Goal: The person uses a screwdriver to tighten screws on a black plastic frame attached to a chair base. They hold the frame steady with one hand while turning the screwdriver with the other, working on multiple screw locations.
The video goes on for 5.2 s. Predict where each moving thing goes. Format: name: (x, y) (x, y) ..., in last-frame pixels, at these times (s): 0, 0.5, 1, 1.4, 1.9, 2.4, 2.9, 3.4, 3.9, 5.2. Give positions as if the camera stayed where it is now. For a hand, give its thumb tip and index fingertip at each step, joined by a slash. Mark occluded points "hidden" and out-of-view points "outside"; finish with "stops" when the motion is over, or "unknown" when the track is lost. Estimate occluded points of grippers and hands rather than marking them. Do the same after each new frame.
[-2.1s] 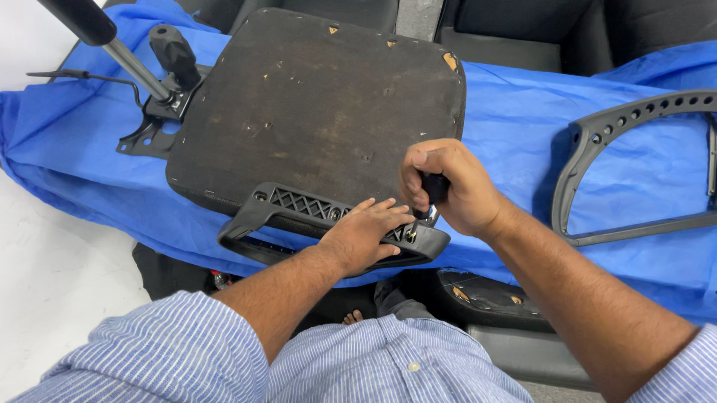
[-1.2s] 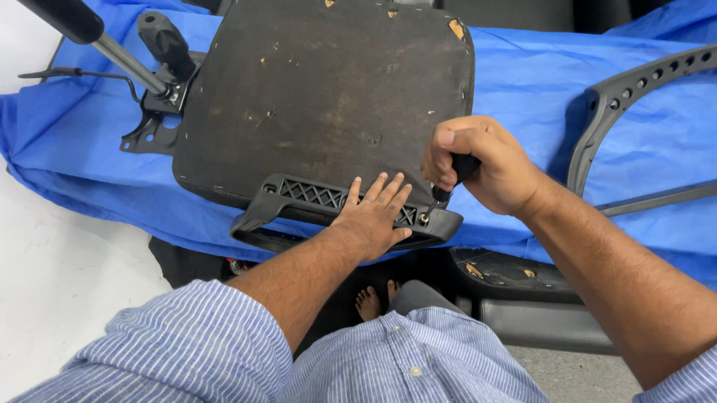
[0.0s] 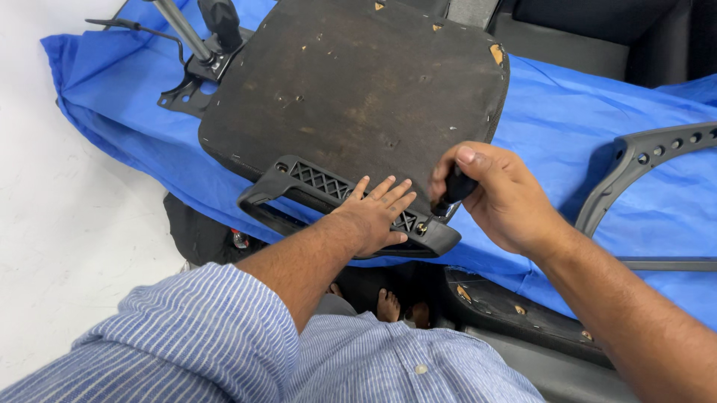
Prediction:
black-handled screwdriver: (453, 191) (446, 187) (450, 184) (448, 186) (438, 182) (449, 182) (460, 186) (453, 182) (455, 187) (453, 177)
right hand: (463, 152)/(443, 182) (459, 151)/(451, 159) (468, 138)/(445, 156) (466, 146)/(438, 162) (452, 143)/(440, 150) (469, 132)/(450, 150) (483, 152)/(470, 158) (475, 135)/(444, 158) (462, 152)/(450, 166) (471, 130)/(458, 143)

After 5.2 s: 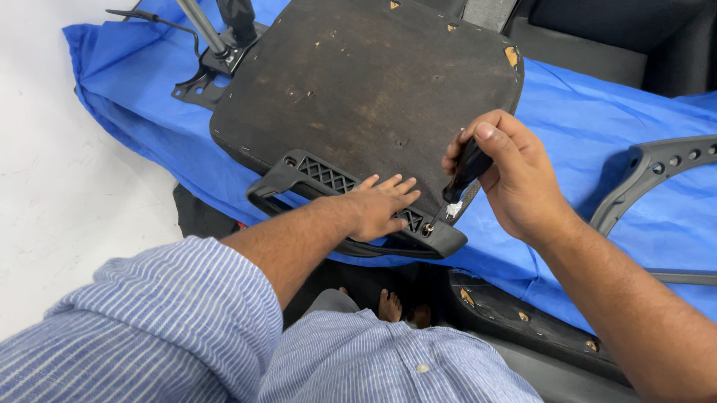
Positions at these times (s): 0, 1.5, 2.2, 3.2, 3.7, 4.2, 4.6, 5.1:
black-handled screwdriver: (463, 175) (464, 184) (461, 179) (470, 182) (479, 183) (464, 178) (471, 184) (480, 187)
right hand: (483, 127)/(469, 140) (478, 147)/(472, 158) (484, 139)/(467, 147) (486, 139)/(477, 149) (496, 141)/(483, 156) (487, 126)/(461, 153) (483, 147)/(478, 152) (500, 156)/(491, 163)

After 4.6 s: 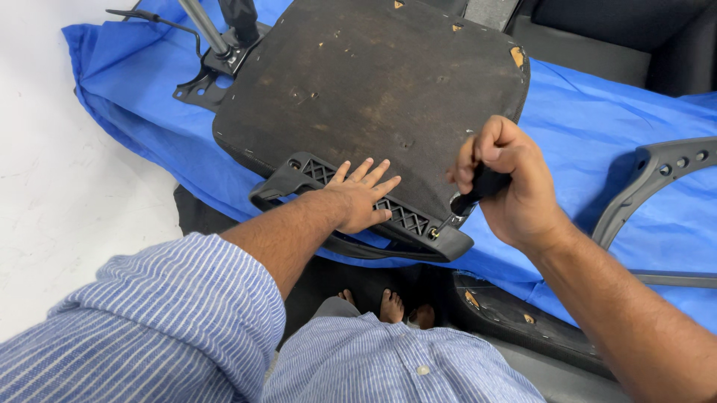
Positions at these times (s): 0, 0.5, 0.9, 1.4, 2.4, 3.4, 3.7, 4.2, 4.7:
black-handled screwdriver: (477, 188) (487, 191) (468, 190) (480, 194) (465, 186) (479, 182) (471, 190) (462, 193) (453, 191)
left hand: (390, 212)/(397, 180) (417, 231)/(428, 204) (433, 241)/(433, 226) (435, 244)/(430, 230) (435, 243)/(433, 230) (441, 241)/(438, 221) (461, 232)/(455, 209) (469, 227)/(464, 211) (472, 224)/(463, 214)
right hand: (490, 151)/(485, 157) (507, 160)/(498, 167) (482, 155)/(469, 165) (498, 158)/(475, 188) (489, 149)/(465, 161) (513, 132)/(477, 155) (496, 147)/(467, 173) (500, 161)/(449, 175) (444, 241)/(442, 214)

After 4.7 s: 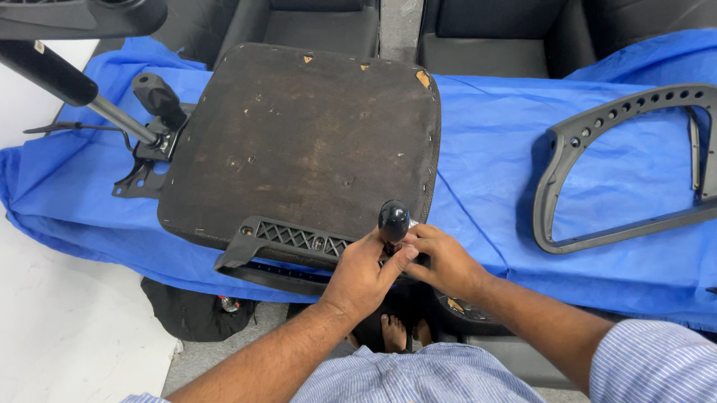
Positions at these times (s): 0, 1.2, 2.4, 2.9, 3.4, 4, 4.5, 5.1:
black-handled screwdriver: (393, 224) (386, 224) (395, 236) (411, 249) (412, 234) (412, 234) (417, 239) (408, 239)

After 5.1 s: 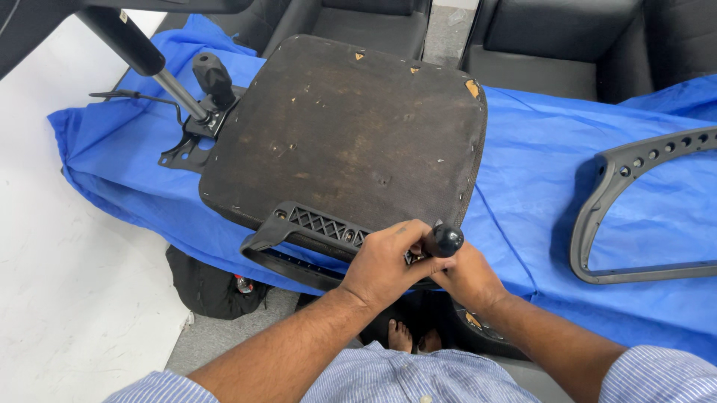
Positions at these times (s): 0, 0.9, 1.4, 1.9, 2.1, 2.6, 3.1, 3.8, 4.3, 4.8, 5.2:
black-handled screwdriver: (441, 242) (439, 239) (438, 220) (438, 235) (441, 239) (441, 221) (442, 240) (443, 218) (434, 218) (434, 211) (436, 231)
left hand: (453, 262)/(434, 246) (446, 258)/(439, 241) (447, 245)/(437, 232) (445, 257)/(434, 241) (452, 258)/(434, 240) (446, 247)/(439, 228) (456, 256)/(437, 239) (442, 245)/(438, 230) (453, 244)/(439, 233) (438, 245)/(434, 229) (451, 255)/(435, 240)

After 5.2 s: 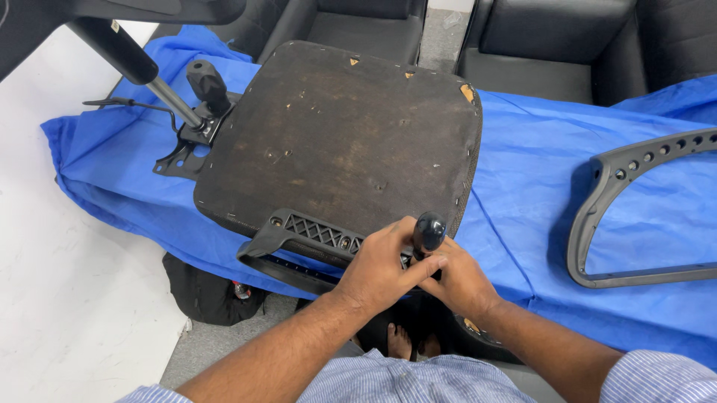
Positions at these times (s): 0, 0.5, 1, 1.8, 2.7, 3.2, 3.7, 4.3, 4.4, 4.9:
black-handled screwdriver: (428, 235) (440, 225) (431, 224) (436, 230) (443, 224) (447, 223) (438, 230) (434, 226) (440, 226) (437, 236)

